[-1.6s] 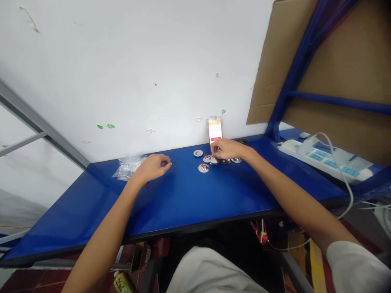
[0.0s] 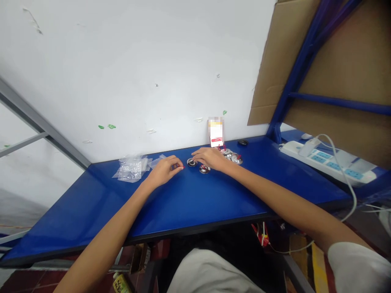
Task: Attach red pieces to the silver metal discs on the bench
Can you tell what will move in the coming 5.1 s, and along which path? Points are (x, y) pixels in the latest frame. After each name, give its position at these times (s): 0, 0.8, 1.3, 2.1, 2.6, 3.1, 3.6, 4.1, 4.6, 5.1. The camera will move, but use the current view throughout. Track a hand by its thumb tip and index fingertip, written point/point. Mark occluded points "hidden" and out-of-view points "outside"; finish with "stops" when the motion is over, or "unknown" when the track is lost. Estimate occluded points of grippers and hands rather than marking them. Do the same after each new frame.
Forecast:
silver metal disc: (192, 161) (188, 165) (187, 164) (185, 165) (183, 165) (183, 164) (183, 165) (187, 165) (211, 152) hidden
small red piece: (150, 187) (150, 187) (150, 187) (150, 187) (150, 187) (150, 187) (150, 187) (150, 187) (150, 187) (163, 176)
left hand: (183, 167)/(184, 168) (185, 167)/(186, 167) (184, 166)/(185, 169) (187, 163)/(185, 170) (187, 164)/(186, 166) (187, 166)/(189, 164) (188, 166)/(190, 165) (190, 168)/(191, 164) (169, 165)/(171, 164) (151, 187)/(152, 187)
right hand: (195, 160)/(193, 162) (191, 168)/(186, 164) (190, 168)/(185, 162) (189, 164)/(185, 163) (186, 171)/(181, 160) (186, 168)/(181, 160) (187, 168)/(183, 162) (192, 161)/(188, 163) (213, 148)/(212, 150) (199, 160)/(200, 158)

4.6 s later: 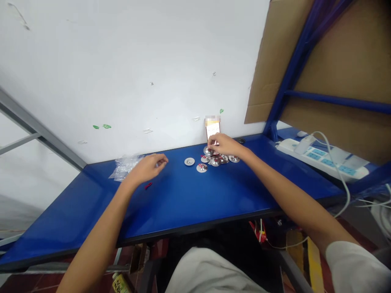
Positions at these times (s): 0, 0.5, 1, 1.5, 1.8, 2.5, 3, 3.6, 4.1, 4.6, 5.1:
small red piece: (148, 186) (161, 176) (173, 166) (185, 156) (183, 160) (185, 158) (190, 160) (189, 165) (193, 163) stops
left hand: (166, 164)/(168, 164) (149, 187)/(149, 187) (176, 169)/(177, 168) (184, 160)/(187, 159) (185, 160)/(185, 160) (186, 158)/(187, 160) (184, 158)/(185, 155) (190, 165)/(190, 167) (191, 165)/(194, 163) stops
right hand: (210, 147)/(210, 149) (196, 159)/(197, 157) (191, 162)/(192, 161) (189, 158)/(191, 156) (187, 162)/(188, 158) (190, 161)/(187, 157) (192, 160)/(189, 160) (202, 143)/(200, 142) (213, 118)/(221, 116) (218, 121)/(221, 116) (216, 120)/(221, 116)

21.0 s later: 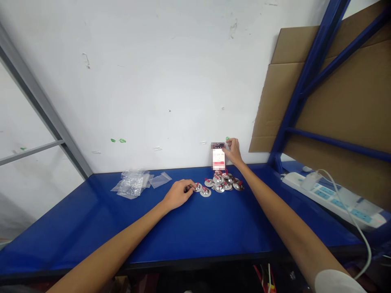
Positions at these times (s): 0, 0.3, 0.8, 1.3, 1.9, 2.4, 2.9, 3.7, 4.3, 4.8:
right hand: (224, 149)/(227, 144) (219, 147)/(228, 143) (218, 147)/(227, 143) (221, 146)/(227, 143) (224, 148)/(228, 144) (223, 148)/(228, 143) (222, 149)/(227, 143) (226, 154)/(229, 149) (214, 180)/(210, 178) (209, 180)/(208, 182)

